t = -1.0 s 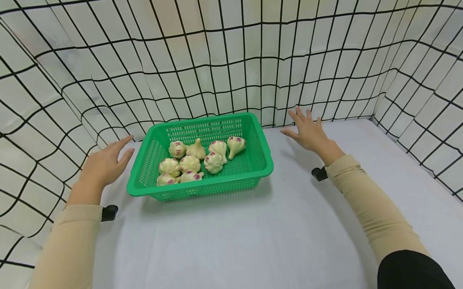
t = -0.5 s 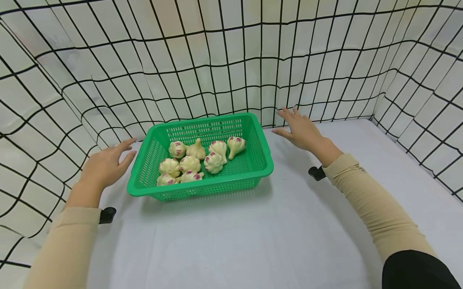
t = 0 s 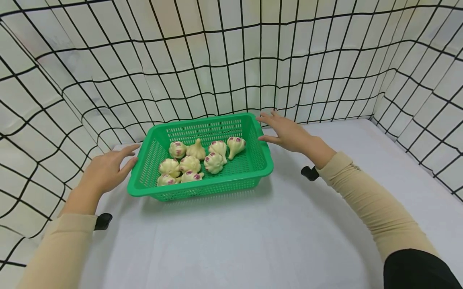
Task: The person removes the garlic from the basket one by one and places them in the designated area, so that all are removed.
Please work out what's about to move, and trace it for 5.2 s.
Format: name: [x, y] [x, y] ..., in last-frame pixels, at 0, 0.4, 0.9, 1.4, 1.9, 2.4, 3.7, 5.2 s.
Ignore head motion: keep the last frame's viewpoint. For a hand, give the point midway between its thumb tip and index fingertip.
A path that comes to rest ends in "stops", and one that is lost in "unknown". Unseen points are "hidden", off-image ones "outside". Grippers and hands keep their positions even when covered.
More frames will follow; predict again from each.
garlic bulb: [236, 145] [236, 145] [236, 145] [233, 146] [234, 148] [236, 149] [237, 151] [257, 129]
right hand: [249, 129] [235, 137] [220, 142] [220, 145] [225, 149] [222, 152] [225, 153] [249, 133]

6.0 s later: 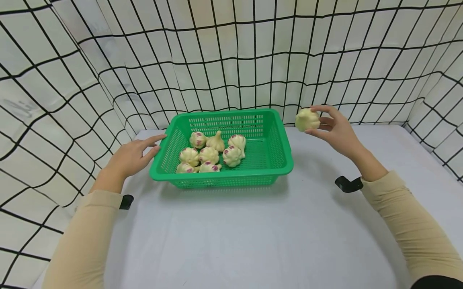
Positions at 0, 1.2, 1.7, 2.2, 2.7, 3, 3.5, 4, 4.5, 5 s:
garlic bulb: [307, 121] [338, 123] [348, 125] [355, 131] [360, 133] [360, 134] [359, 137] stops
right hand: [298, 121] [329, 123] [338, 124] [346, 128] [350, 130] [350, 131] stops

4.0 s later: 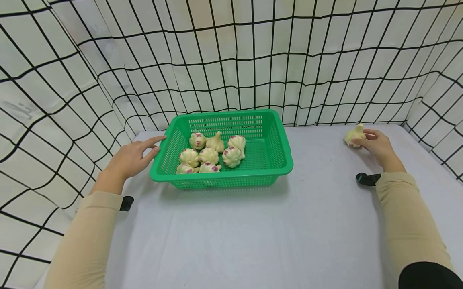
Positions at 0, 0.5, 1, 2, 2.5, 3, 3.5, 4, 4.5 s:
right hand: [348, 134] [348, 134] [351, 133] [344, 122] [323, 123] [296, 129] [258, 141] [229, 149] [208, 158]

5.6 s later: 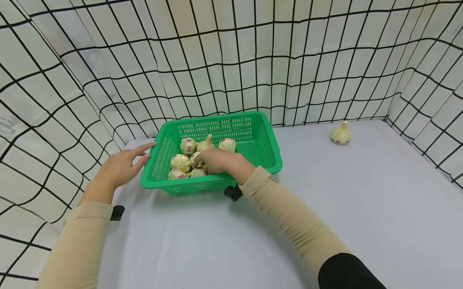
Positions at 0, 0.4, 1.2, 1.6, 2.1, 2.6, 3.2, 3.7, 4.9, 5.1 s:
garlic bulb: [199, 172] [198, 173] [198, 171] [199, 168] [200, 164] [210, 159] [227, 151] [248, 140] [296, 127] [301, 128]
right hand: [192, 170] [189, 168] [190, 170] [191, 168] [190, 165] [199, 160] [217, 154] [237, 143] [287, 129] [291, 129]

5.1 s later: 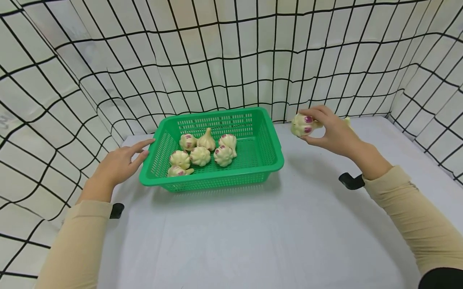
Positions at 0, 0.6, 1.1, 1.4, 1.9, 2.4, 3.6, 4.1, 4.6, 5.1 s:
garlic bulb: [303, 124] [326, 125] [343, 127] [357, 125] [368, 127] [368, 130] [371, 134] [366, 132] stops
right hand: [293, 126] [315, 125] [332, 128] [349, 125] [359, 127] [356, 127] [359, 130] [354, 130] stops

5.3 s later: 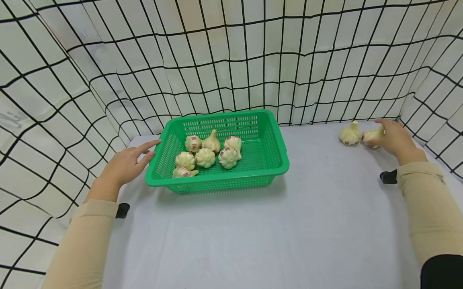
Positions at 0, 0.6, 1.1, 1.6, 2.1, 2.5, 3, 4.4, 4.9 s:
right hand: [360, 130] [367, 129] [372, 127] [369, 121] [344, 121] [323, 124] [288, 128] [229, 144] [219, 149]

